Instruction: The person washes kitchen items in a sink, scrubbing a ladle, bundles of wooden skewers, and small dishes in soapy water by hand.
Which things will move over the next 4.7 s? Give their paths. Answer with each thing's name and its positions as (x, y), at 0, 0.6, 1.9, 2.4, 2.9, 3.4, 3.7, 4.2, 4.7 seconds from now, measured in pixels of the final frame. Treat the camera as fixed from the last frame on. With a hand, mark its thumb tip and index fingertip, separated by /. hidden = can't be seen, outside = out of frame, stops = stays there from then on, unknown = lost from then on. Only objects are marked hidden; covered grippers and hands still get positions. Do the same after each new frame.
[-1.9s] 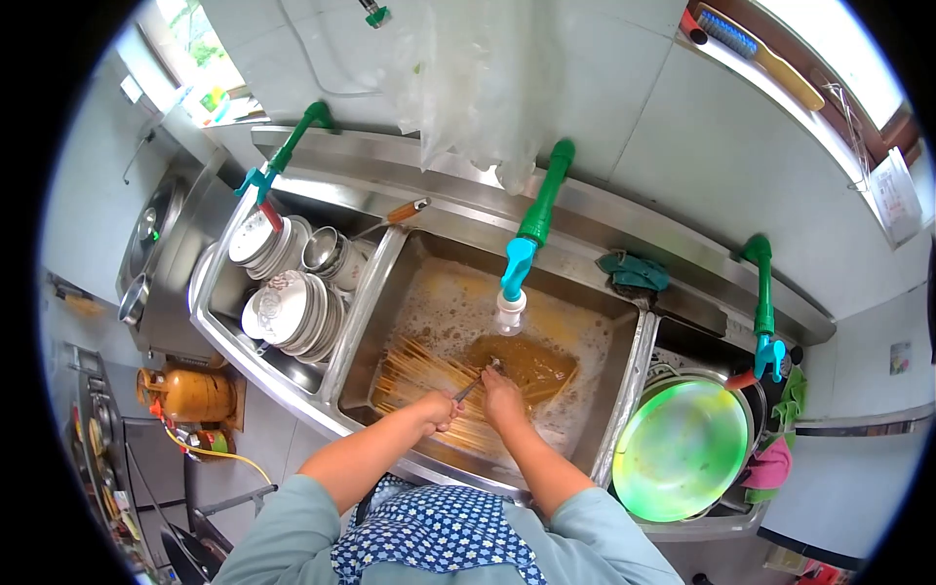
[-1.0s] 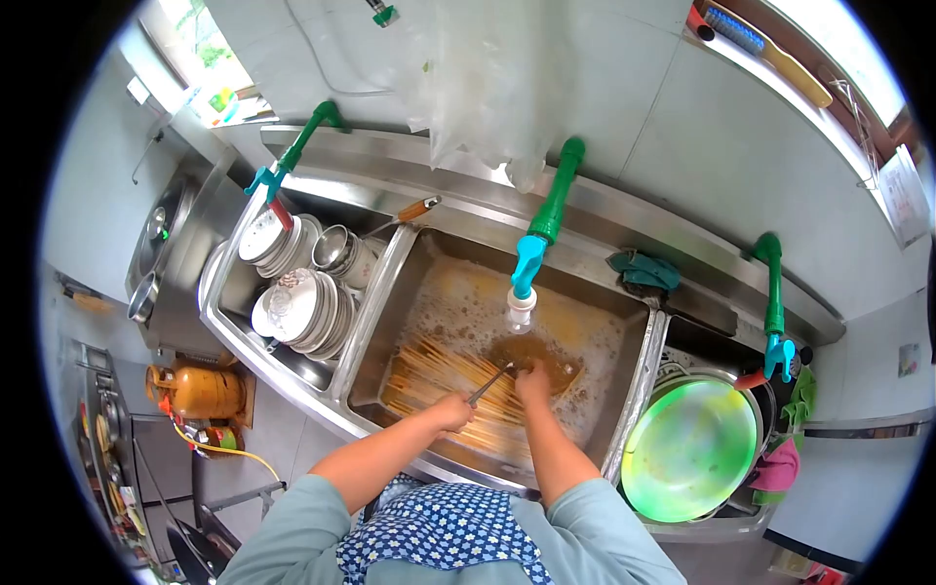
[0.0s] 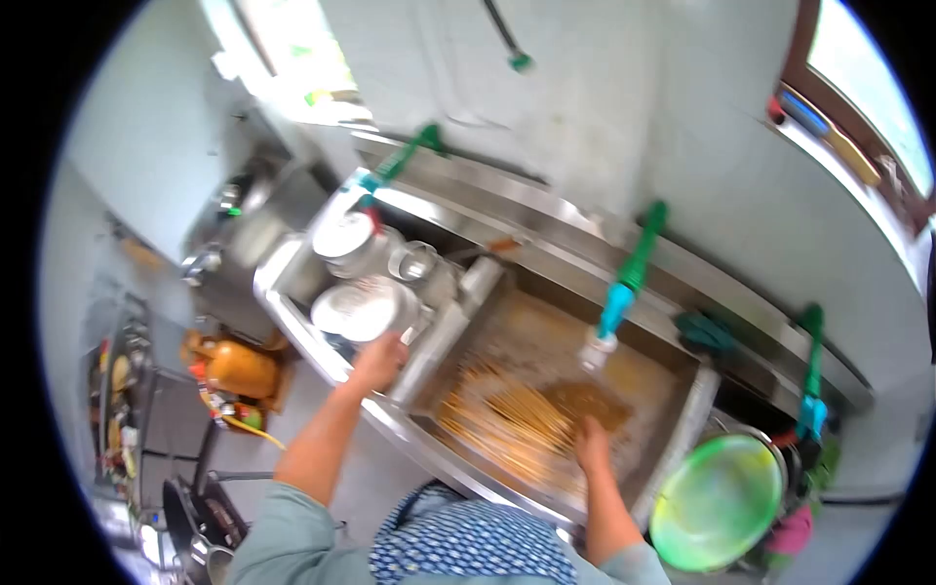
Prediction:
bundle of wooden chopsticks: (512, 421) (512, 421) (497, 431) (511, 460) (502, 452) (518, 452) (536, 451) stops
left hand: (396, 351)/(397, 338) (460, 414)/(462, 389) (508, 465)/(522, 443) (526, 460)/(538, 437) (525, 458)/(537, 435) (511, 457)/(522, 434) (513, 458)/(523, 436) (510, 452)/(518, 431) (490, 441)/(496, 421)
right hand: (579, 429)/(585, 416) (582, 418)/(604, 405) (500, 461)/(516, 437) (494, 467)/(508, 439) (497, 472)/(510, 443) (539, 460)/(546, 442) (620, 411)/(638, 387) (575, 410)/(577, 396) (597, 414)/(606, 413)

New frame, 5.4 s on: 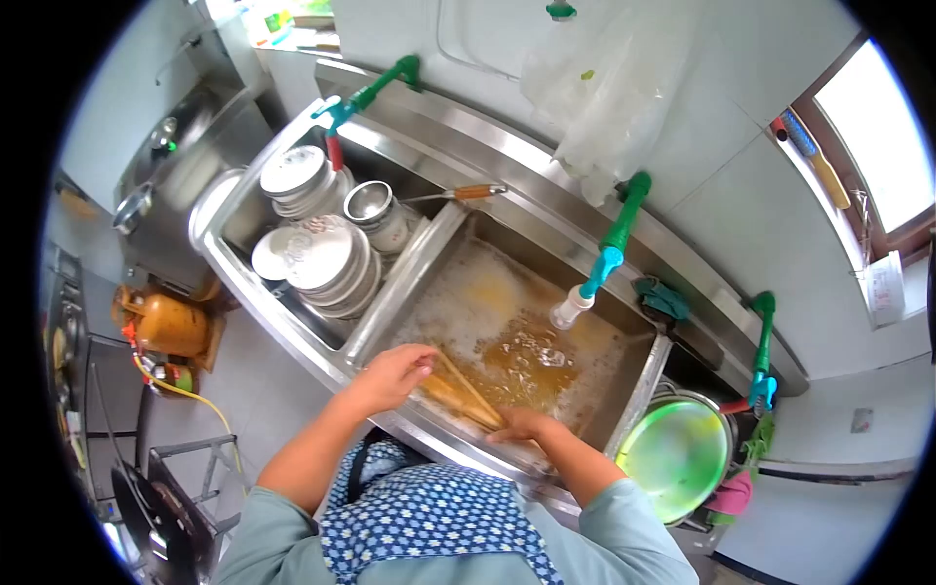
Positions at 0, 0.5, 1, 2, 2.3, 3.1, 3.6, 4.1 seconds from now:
bundle of wooden chopsticks: (461, 398) (462, 392) (486, 392) stops
left hand: (428, 371)/(433, 352) (467, 404)/(484, 390) (424, 376)/(440, 354) (380, 347)/(392, 327) (382, 332)/(393, 312) (398, 343)/(408, 325) (390, 347)/(402, 330) (387, 335)/(400, 317)
right hand: (487, 430)/(495, 408) (486, 413)/(495, 417) (476, 342)/(488, 330) (409, 359)/(412, 349) (426, 347)/(426, 347) (452, 361)/(459, 350) (433, 339)/(436, 320) (495, 334)/(503, 336)

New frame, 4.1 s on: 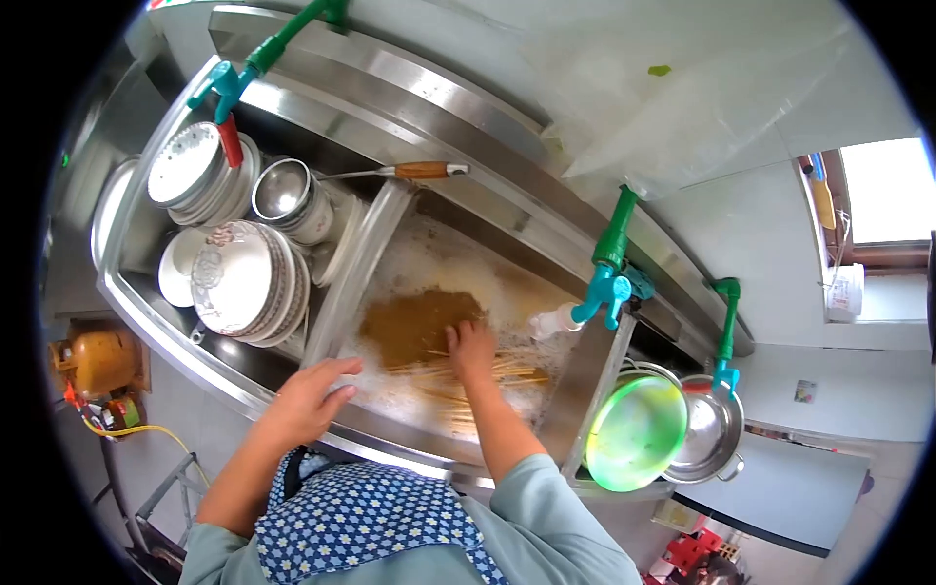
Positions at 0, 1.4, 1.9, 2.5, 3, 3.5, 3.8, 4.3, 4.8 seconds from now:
bundle of wooden chopsticks: (490, 374) (490, 374) (430, 419) (459, 415) (434, 423) (435, 418) (434, 421) (429, 422) (433, 430)
left hand: (350, 393)/(359, 364) (365, 385)/(371, 358) (375, 402)/(383, 375) (375, 406)/(384, 378) (376, 403)/(382, 376) (370, 400)/(374, 371) (371, 394)/(377, 367) (374, 402)/(381, 372) (366, 404)/(366, 374)
right hand: (452, 328)/(460, 326) (437, 356)/(450, 345) (408, 420)/(413, 402) (408, 422)/(404, 409) (426, 401)/(432, 405) (417, 429)/(417, 415) (420, 385)/(426, 382) (409, 417)/(413, 412) (418, 432)/(412, 419)

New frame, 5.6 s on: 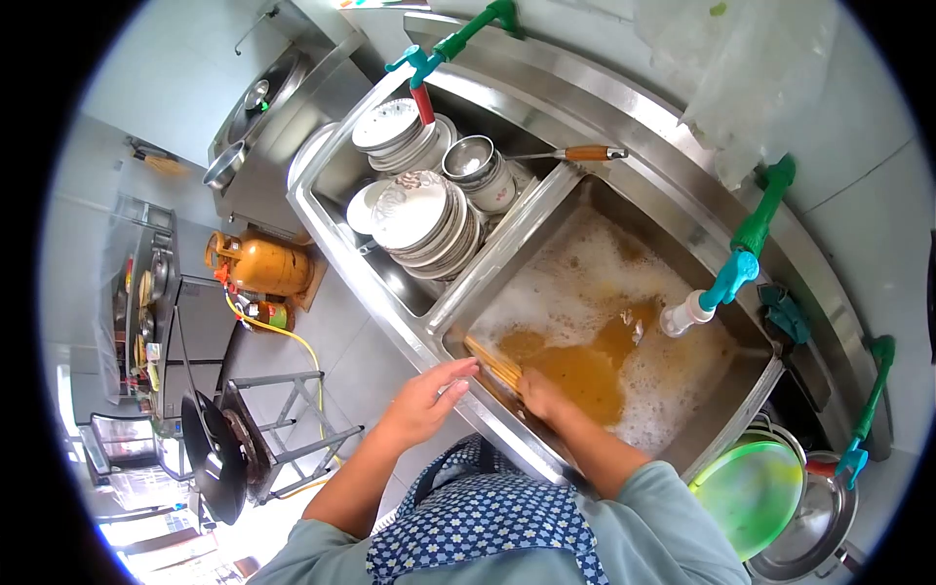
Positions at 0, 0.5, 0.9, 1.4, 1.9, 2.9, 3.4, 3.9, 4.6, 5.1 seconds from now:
bundle of wooden chopsticks: (512, 377) (535, 387) (524, 382) (522, 393) (531, 391) (554, 380) (552, 389) (562, 378) (583, 387) (588, 370)
left hand: (464, 386)/(472, 360) (461, 382)/(470, 360) (448, 390)/(456, 372) (455, 376)/(465, 361) (465, 381)/(474, 366) (465, 369)/(473, 349) (460, 370)/(466, 346) (462, 373)/(469, 348) (456, 375)/(461, 350) (455, 369)/(459, 346)
right hand: (522, 379)/(526, 373) (523, 389)/(524, 387) (500, 364)/(503, 367) (514, 385)/(510, 378) (558, 406)/(563, 404) (580, 407)/(594, 374) (598, 415)/(604, 402) (560, 391)/(582, 347) (612, 385)/(621, 368) (596, 350)/(611, 329)

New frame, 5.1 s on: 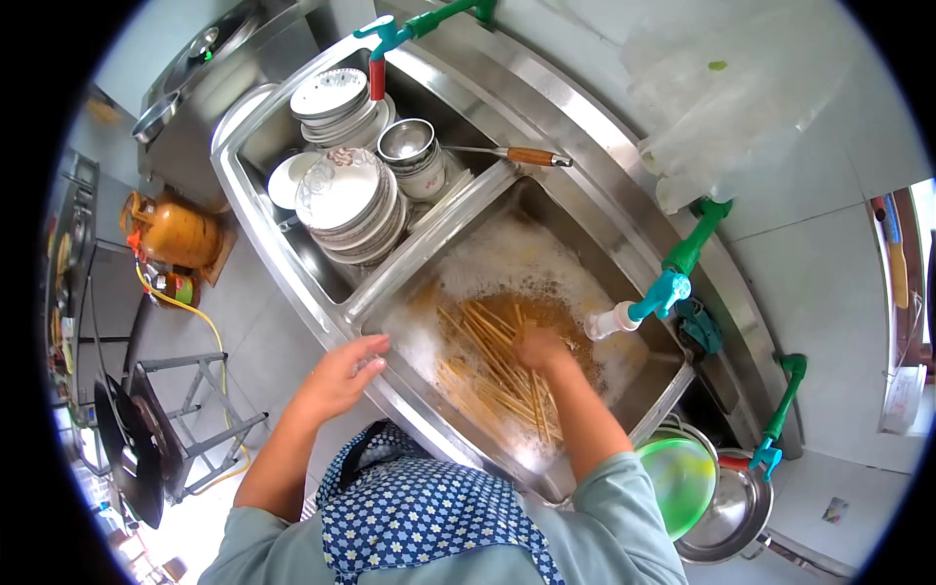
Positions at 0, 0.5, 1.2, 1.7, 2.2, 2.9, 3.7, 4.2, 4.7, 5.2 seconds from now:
bundle of wooden chopsticks: (505, 366) (494, 368) (536, 368) (519, 350) (529, 330) (523, 311) (538, 258) (522, 252) (527, 258) (526, 278)
left hand: (381, 363)/(384, 339) (376, 363)/(381, 336) (398, 361)/(402, 337) (461, 378)/(466, 347) (525, 349)/(521, 325) (506, 295)/(503, 273) (504, 366)/(496, 344) (492, 375)/(477, 356) (475, 373)/(467, 370) (453, 364)/(457, 367)
right hand: (513, 347)/(528, 327) (521, 371)/(533, 346) (530, 394)/(526, 390) (511, 389)/(507, 371) (513, 386)/(506, 351) (529, 347)/(506, 305) (510, 292)/(508, 276) (490, 288)/(498, 270) (491, 296)/(508, 276) (503, 282)/(510, 272)

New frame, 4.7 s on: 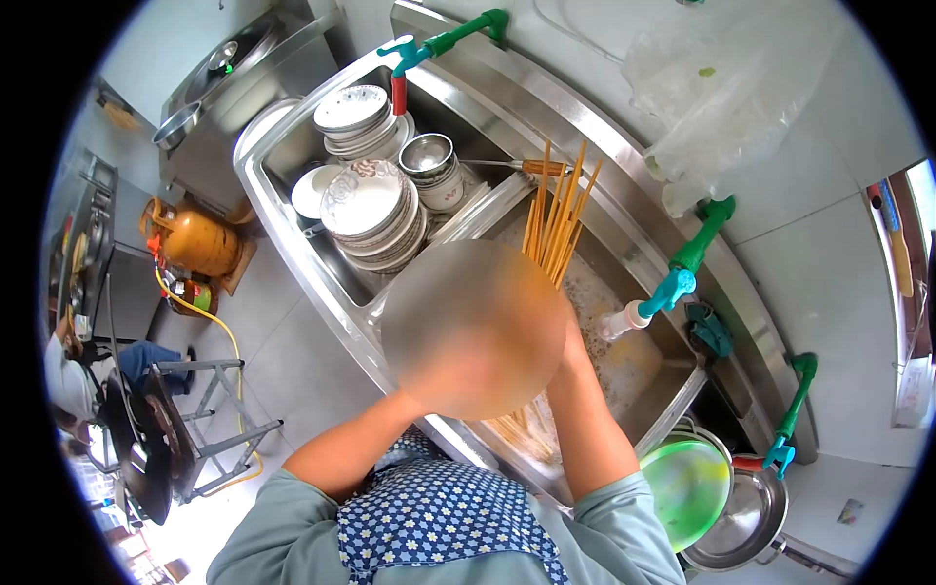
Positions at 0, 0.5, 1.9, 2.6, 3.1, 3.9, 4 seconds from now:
bundle of wooden chopsticks: (541, 260) (540, 278) (554, 271) (555, 278) (520, 333) (590, 273) (587, 267)
left hand: (492, 370)/(485, 368) (472, 360)/(475, 363) (478, 388)/(484, 386) (467, 368)/(462, 369) (445, 363)/(445, 366) (490, 378)/(498, 347) (499, 377)/(495, 341)
right hand: (508, 295)/(524, 277) (519, 281)/(526, 272) (519, 283)/(529, 270) (532, 289)/(544, 273) (543, 343)/(543, 324) (560, 285)/(567, 269) (552, 282)/(557, 265)

